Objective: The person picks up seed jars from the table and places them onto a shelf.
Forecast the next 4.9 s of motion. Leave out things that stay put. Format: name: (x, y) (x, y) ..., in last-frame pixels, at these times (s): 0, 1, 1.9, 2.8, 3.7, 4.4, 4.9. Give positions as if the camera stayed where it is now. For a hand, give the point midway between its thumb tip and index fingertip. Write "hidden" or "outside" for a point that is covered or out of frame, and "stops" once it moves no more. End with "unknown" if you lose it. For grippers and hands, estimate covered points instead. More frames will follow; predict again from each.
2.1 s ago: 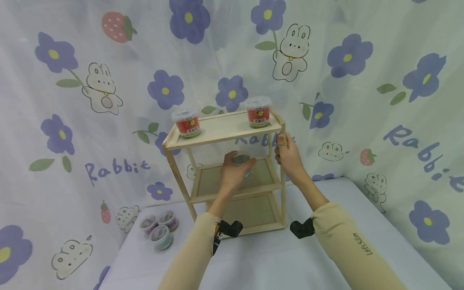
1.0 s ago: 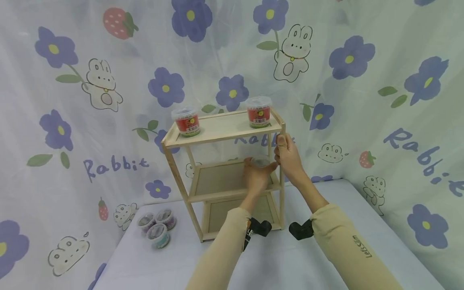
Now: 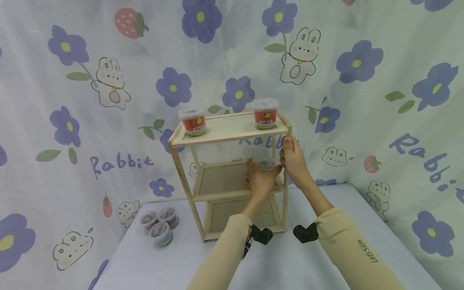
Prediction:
seed jar with teal label: (161, 234) (161, 234) (161, 234) (158, 233) (156, 234) (164, 236) (171, 236)
left hand: (258, 161) (237, 189) (162, 231) (151, 232) (147, 232) (156, 231) (163, 230)

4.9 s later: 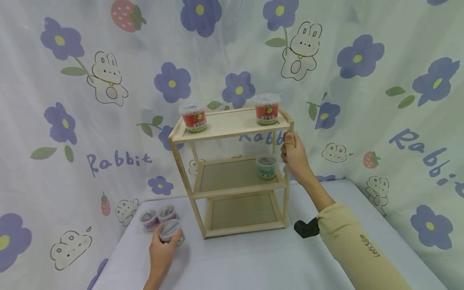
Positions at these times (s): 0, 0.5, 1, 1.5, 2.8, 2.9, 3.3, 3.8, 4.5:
seed jar with teal label: (172, 234) (181, 232) (191, 223) (199, 207) (213, 173) stops
left hand: (164, 228) (173, 225) (184, 217) (192, 201) (205, 166) (205, 165) (203, 166) (203, 166) (201, 170)

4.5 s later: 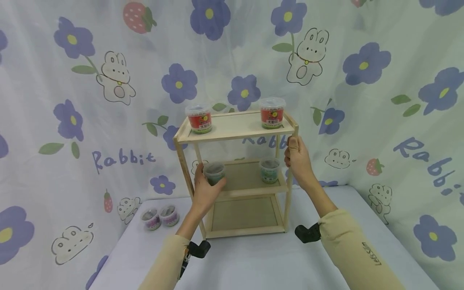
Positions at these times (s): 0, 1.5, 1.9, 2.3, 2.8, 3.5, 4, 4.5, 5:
seed jar with purple label: (169, 215) (169, 215) (169, 215) (169, 213) (170, 213) (172, 217) (169, 226) (169, 227) (178, 229)
left hand: (204, 170) (152, 191) (155, 214) (158, 215) (158, 214) (160, 217) (158, 223) (159, 224) (171, 226)

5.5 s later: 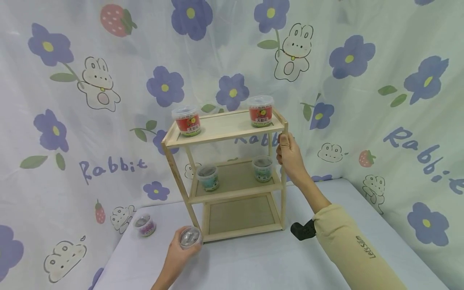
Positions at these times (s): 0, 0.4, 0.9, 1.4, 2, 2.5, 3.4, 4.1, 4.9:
seed jar with purple label: (191, 238) (210, 238) (231, 223) (250, 205) (260, 204) stops
left hand: (187, 237) (207, 238) (225, 221) (244, 204) (255, 203) (260, 205) (252, 206) (225, 217) (137, 231)

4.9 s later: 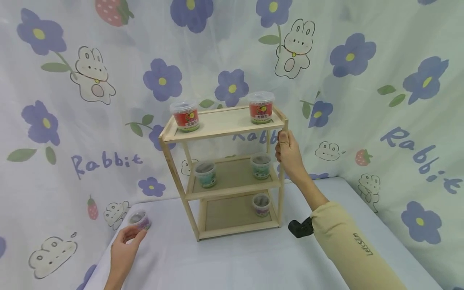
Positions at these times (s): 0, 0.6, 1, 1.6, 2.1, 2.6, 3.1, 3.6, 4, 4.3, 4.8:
seed jar with purple label: (139, 221) (139, 221) (138, 219) (145, 221) (156, 226) (176, 240) (197, 240) (213, 219) (215, 213) stops
left hand: (132, 229) (121, 219) (127, 217) (131, 216) (144, 221) (167, 234) (192, 235) (207, 215) (208, 209) stops

